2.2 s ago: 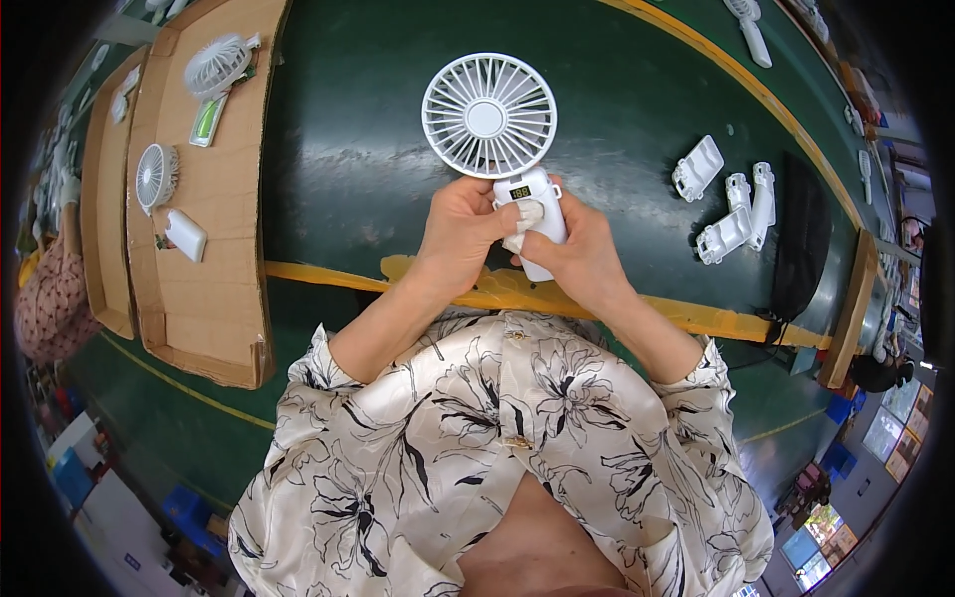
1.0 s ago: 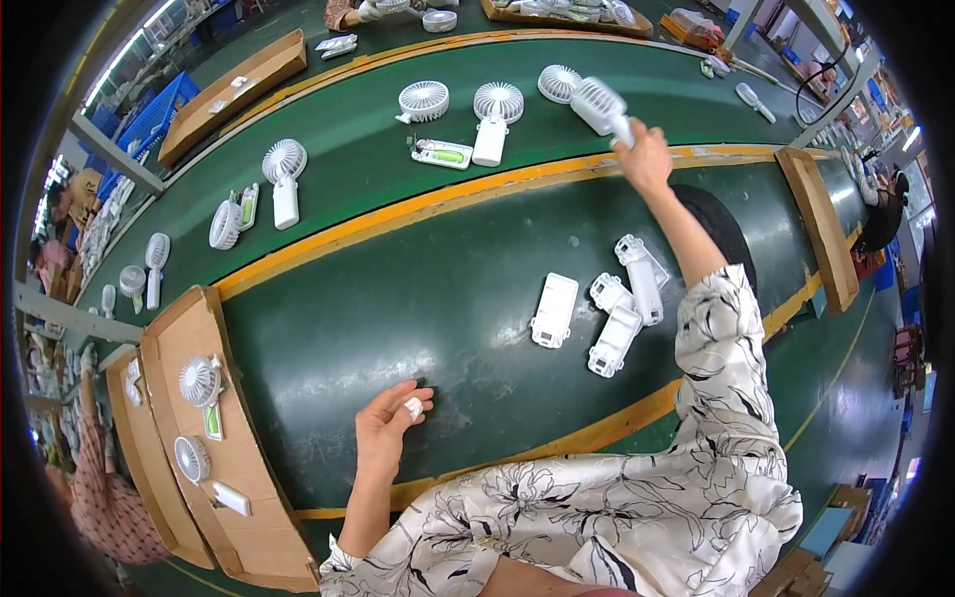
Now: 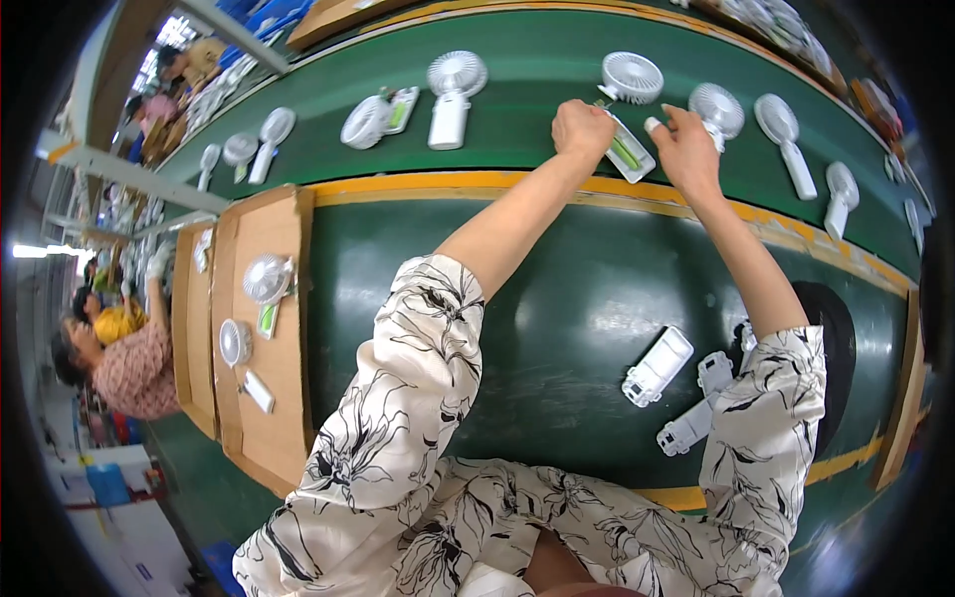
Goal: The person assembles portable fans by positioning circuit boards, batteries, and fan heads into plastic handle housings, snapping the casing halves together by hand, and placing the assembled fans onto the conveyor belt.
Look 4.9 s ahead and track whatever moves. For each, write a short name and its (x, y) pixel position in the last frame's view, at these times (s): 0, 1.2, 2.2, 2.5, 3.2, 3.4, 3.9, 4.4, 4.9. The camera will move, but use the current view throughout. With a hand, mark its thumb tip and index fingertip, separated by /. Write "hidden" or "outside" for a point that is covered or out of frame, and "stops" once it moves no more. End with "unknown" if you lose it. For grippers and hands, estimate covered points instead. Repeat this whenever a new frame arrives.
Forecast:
white fan with open battery handle: (628, 107) (242, 318) (239, 327) stops
white fan with battery handle: (378, 116) (367, 204) (523, 368) (526, 383) (466, 405) (449, 400) (441, 407) (442, 406) (438, 398)
left hand: (602, 120)/(597, 121) (228, 339)/(223, 320) (475, 400)/(473, 375) (461, 415)/(485, 405) (476, 421)/(487, 405) (457, 410)/(471, 408) (456, 399)/(471, 405) (459, 401)/(476, 405) (441, 391)/(464, 390)
right hand: (654, 123)/(665, 109) (381, 212)/(400, 153) (550, 370)/(604, 307) (605, 335)/(594, 311) (484, 337)/(488, 335) (486, 332)/(487, 317) (457, 412)/(450, 409) (468, 427)/(458, 423) (473, 428)/(467, 428)

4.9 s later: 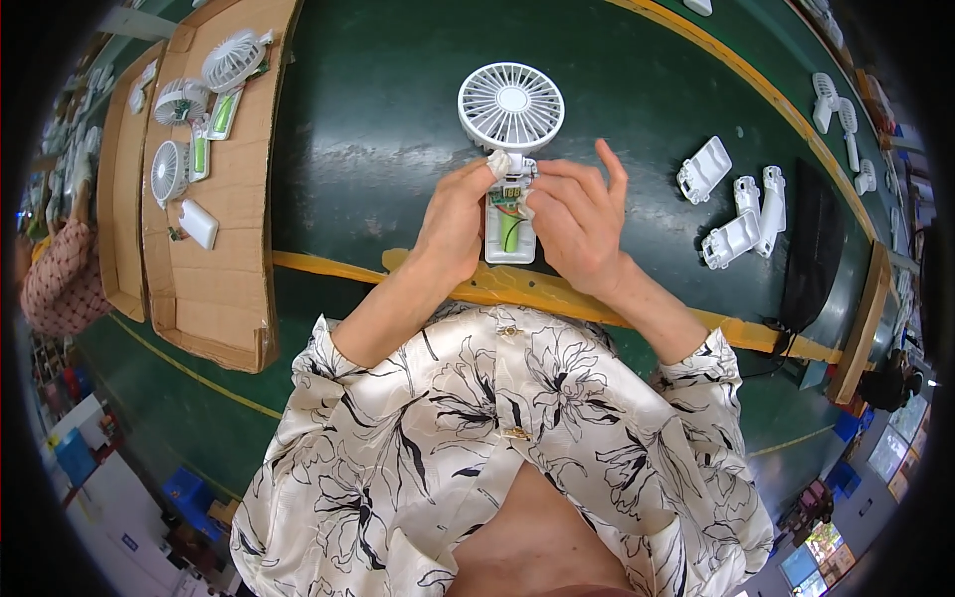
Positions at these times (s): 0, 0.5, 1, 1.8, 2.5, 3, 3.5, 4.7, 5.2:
white fan with battery handle: (512, 152) (519, 159) (538, 154) (531, 156) (520, 167) (502, 154) (495, 150) (516, 167) (527, 163)
white plastic handle cover: (703, 169) (703, 169) (703, 169) (703, 169) (703, 169) (703, 169) (703, 169) (598, 173) (555, 225)
left hand: (495, 159)/(522, 161) (495, 155)/(530, 160) (502, 157)/(534, 165) (504, 164)/(526, 171) (519, 195)/(531, 192) (511, 176)/(524, 168) (511, 181)/(523, 170) (512, 194)/(527, 187) (500, 165)/(527, 179)
right hand: (536, 210)/(535, 204) (556, 184)/(552, 172) (565, 178)/(553, 169) (557, 198)/(542, 183) (548, 216)/(551, 204) (556, 235)/(549, 196) (517, 273)/(523, 222) (608, 213)/(618, 164) (554, 258)/(571, 203)

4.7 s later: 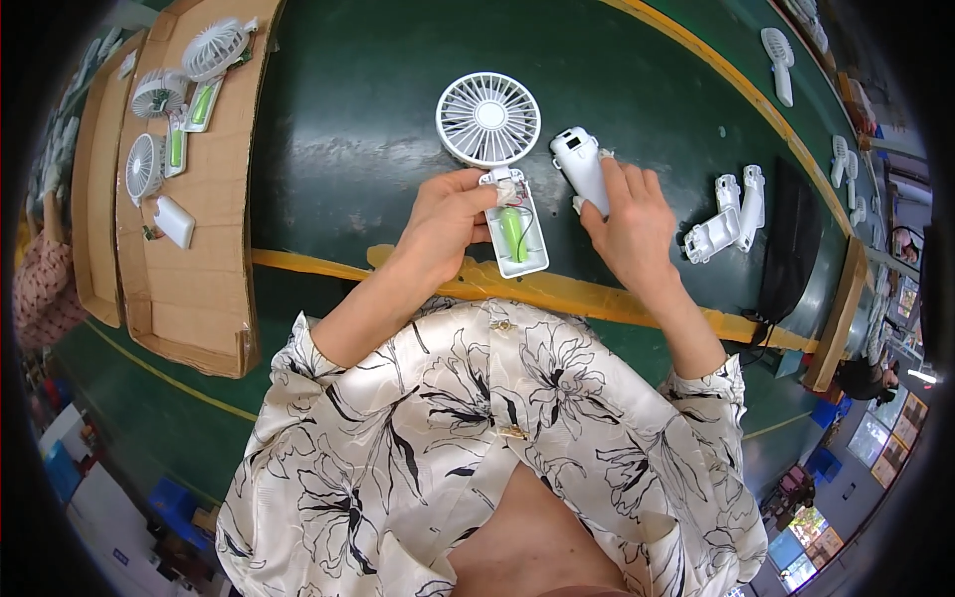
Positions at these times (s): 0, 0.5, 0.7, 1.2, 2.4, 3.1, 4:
white fan with battery handle: (498, 161) (510, 158) (510, 158) (509, 157) (483, 143) (495, 99) outside
white plastic handle cover: (583, 169) (542, 220) (532, 218) (521, 216) (518, 207) (507, 166) (711, 19)
left hand: (501, 189)/(514, 182) (491, 160)/(516, 174) (483, 154)/(519, 169) (485, 154)/(516, 172) (506, 180)/(515, 161) (516, 126)/(533, 106) outside
right hand: (594, 208)/(606, 160) (546, 254)/(563, 199) (533, 251)/(551, 203) (519, 249)/(542, 196) (509, 216)/(503, 199) (531, 165)/(505, 167) outside

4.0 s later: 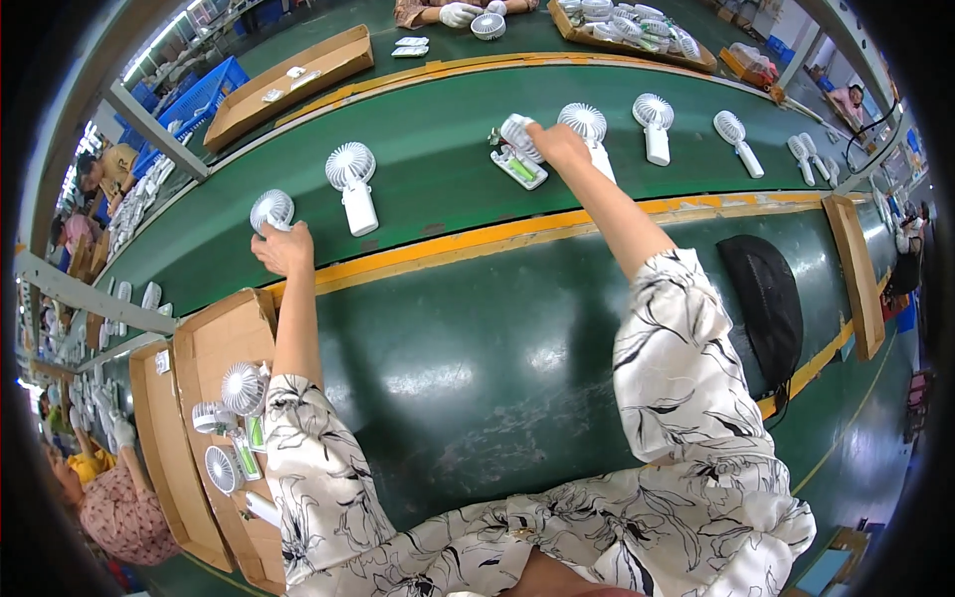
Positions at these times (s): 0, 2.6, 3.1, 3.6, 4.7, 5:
white fan with open battery handle: (519, 149) (607, 415) (570, 510) (514, 528) (451, 457) (467, 446)
left hand: (296, 225)/(265, 224) (507, 426)/(488, 400) (509, 461)/(517, 456) (521, 481)/(523, 458) (436, 467)/(446, 446) (429, 429)/(443, 414)
right hand: (528, 129)/(550, 143) (624, 344)/(630, 299) (588, 380)/(568, 378) (511, 381)/(516, 390) (523, 424)/(517, 406) (527, 489)/(541, 484)

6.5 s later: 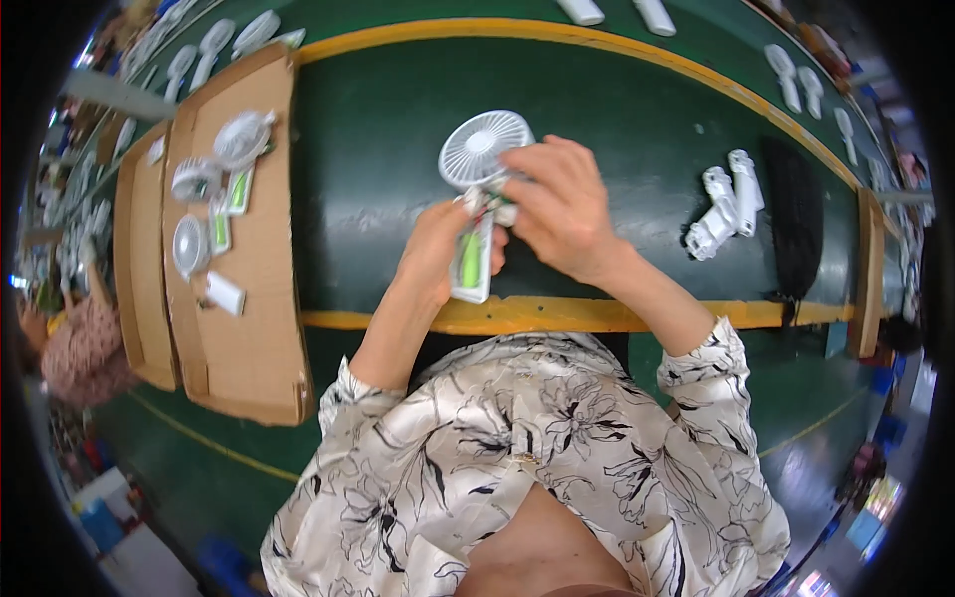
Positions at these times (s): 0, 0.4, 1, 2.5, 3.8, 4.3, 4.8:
white fan with open battery handle: (480, 191) (492, 188) (523, 211) (594, 216) (583, 188) stops
left hand: (470, 198)/(493, 213) (465, 200)/(477, 213) (487, 217)/(497, 229) (562, 213)/(572, 211) (568, 187)/(590, 198) stops
right hand: (517, 208)/(515, 189) (444, 196)/(448, 179) (508, 247)/(506, 226) (603, 280)/(611, 276) (620, 212)/(616, 198) stops

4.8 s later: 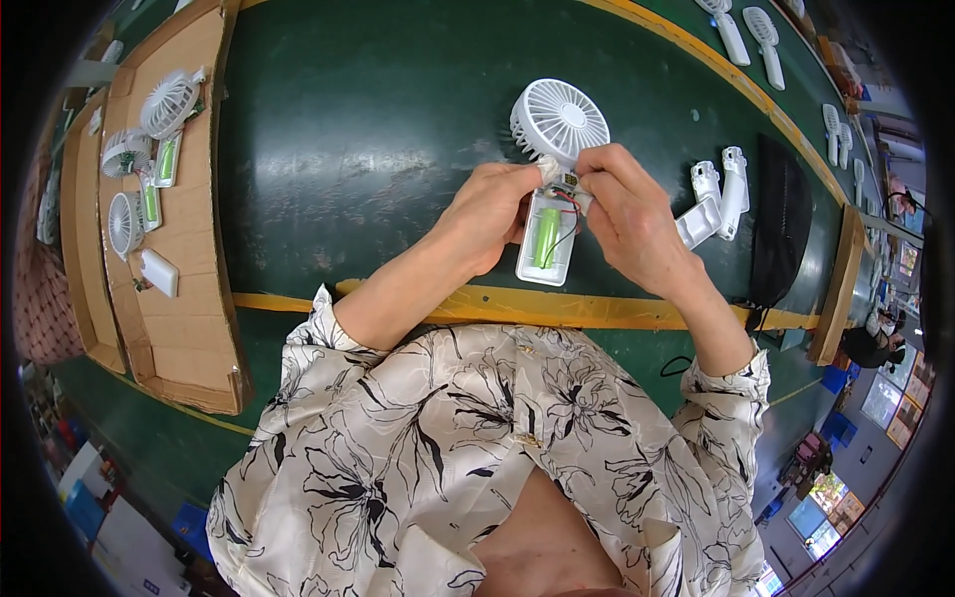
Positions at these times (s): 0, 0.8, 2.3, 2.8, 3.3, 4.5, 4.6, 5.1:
white fan with open battery handle: (555, 167) (553, 166) (550, 172) (520, 142) (522, 149) (551, 149) (553, 145) hidden
white fan with open battery handle: outside outside outside outside outside outside outside (156, 163)
left hand: (549, 166)/(565, 184) (535, 178)/(555, 186) (537, 185)/(552, 186) (524, 171)/(533, 164) (521, 180)/(533, 173) (554, 172)/(563, 174) (556, 168)/(562, 171) (551, 144)/(572, 140)
right hand: (594, 207)/(592, 195) (581, 215)/(583, 202) (573, 215)/(576, 208) (540, 258)/(538, 216) (514, 258)/(525, 215) outside outside (162, 130)/(184, 115)

